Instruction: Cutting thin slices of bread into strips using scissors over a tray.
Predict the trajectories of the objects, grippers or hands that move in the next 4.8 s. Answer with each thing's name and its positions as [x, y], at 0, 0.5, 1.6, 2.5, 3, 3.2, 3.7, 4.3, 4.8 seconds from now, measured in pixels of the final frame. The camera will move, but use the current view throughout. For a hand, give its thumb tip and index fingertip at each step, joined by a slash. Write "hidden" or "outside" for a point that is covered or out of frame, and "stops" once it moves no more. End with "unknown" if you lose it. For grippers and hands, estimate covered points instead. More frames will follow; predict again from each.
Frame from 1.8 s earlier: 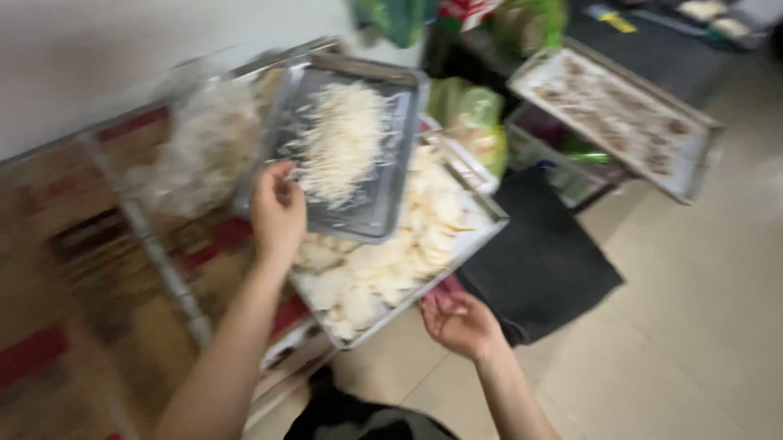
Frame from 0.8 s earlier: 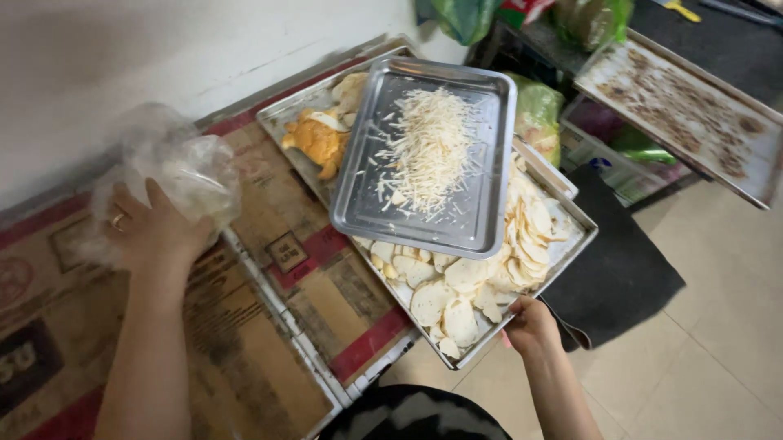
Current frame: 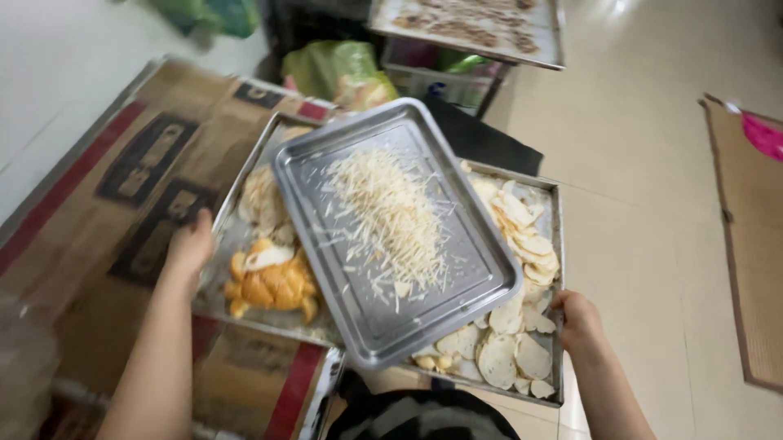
large baking tray of bread slices: [385, 263] [523, 243] [526, 201] [522, 152] [502, 113] [500, 101] [467, 93] stops
small steel tray of bread strips: [394, 230] [544, 216] [541, 181] [512, 121] [486, 81] [485, 69] [465, 72] [471, 68] [527, 18]
small scrap of bread: [401, 288] [528, 280] [542, 231] [517, 165] [479, 120] [476, 107] [456, 109] [438, 107] [481, 50]
left hand: [205, 214]/[209, 236] [324, 176]/[323, 206] [367, 167]/[364, 191] [393, 114]/[373, 141] [419, 102]/[399, 105] [471, 136]/[449, 139] [496, 148]/[485, 151] [449, 141]/[441, 160] [492, 84]/[488, 107]
right hand: [553, 302]/[557, 300] [658, 326]/[637, 329] [683, 264]/[673, 268] [627, 149]/[611, 163] [589, 132]/[575, 139] [584, 122]/[567, 131] [593, 122]/[571, 136] [619, 79]/[604, 88] [606, 24]/[591, 33]

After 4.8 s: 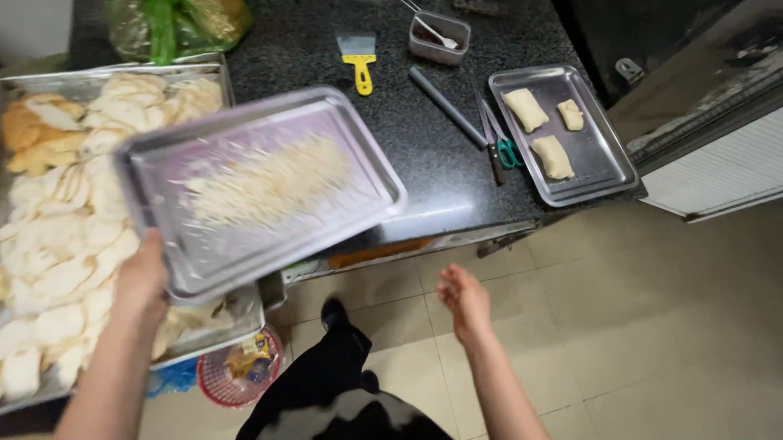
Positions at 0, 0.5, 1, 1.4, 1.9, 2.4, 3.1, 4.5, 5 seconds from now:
small steel tray of bread strips: [263, 189] [332, 166] [332, 168] [320, 173] [340, 177] stops
green-handled scissors: [502, 143] [502, 143] [477, 145] [457, 153] [364, 149] [316, 175] [306, 161] stops
small scrap of bread: [193, 185] [288, 164] [281, 167] [270, 175] [281, 179] [290, 180] [283, 185] [285, 193] [283, 195]
left hand: [150, 234]/[165, 254] [259, 195]/[261, 219] [255, 211]/[240, 199] [289, 242]/[277, 231] [278, 181]/[283, 178] [293, 186]/[290, 183] [281, 186]/[282, 185] [282, 193]/[283, 193] [280, 196]/[282, 193]
right hand: [460, 272]/[450, 266] [477, 186]/[473, 180] [477, 182]/[477, 174] [467, 175]/[469, 163] [359, 178]/[367, 170] [323, 234]/[332, 222] [317, 227]/[317, 201] stops

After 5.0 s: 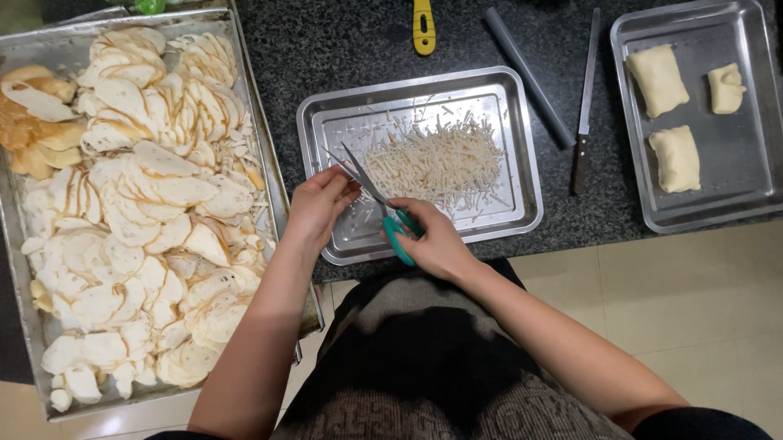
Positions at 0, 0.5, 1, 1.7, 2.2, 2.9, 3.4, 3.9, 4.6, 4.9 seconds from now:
left hand: [345, 176]/[347, 167] [348, 177]/[350, 168] [346, 174]/[346, 168] [344, 175]/[344, 169] [345, 176]/[343, 169] [343, 175]/[341, 168] [341, 173]/[338, 167] [343, 175]/[340, 169] [340, 177]/[327, 165] [340, 177]/[326, 167]

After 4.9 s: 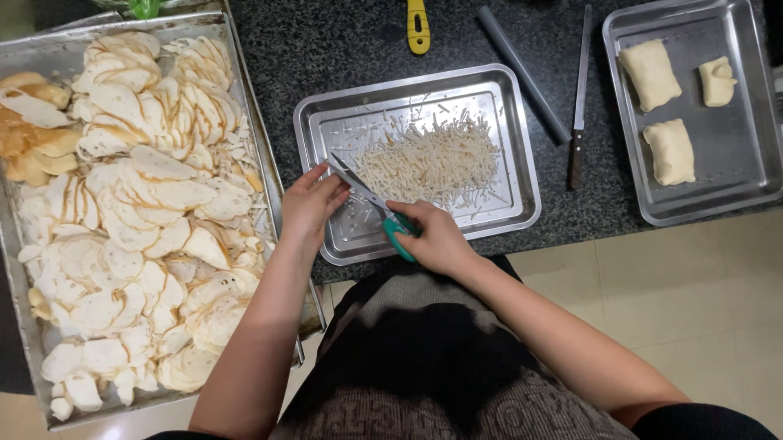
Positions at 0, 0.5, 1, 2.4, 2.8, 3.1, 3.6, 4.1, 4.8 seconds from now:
green-handled scissors: [382, 209] [383, 209] [384, 209] [399, 194] [392, 188] [388, 189] [394, 185] [390, 192] [398, 195]
thin oblong bread slice: hidden hidden hidden [154, 159] [152, 149] [157, 141] [221, 136] [332, 162] [339, 162]
left hand: [337, 176]/[323, 167] [337, 177]/[320, 169] [337, 178]/[321, 169] [157, 162]/[134, 161] [178, 148]/[144, 140] [189, 148]/[153, 132] [228, 147]/[215, 139] [338, 163]/[327, 163] [347, 163]/[333, 162]
right hand: [398, 238]/[387, 202] [404, 235]/[389, 203] [405, 236]/[390, 204] [390, 214]/[402, 196] [390, 210]/[392, 194] [383, 208]/[395, 193] [385, 203]/[394, 187] [390, 210]/[390, 193] [399, 210]/[400, 199]

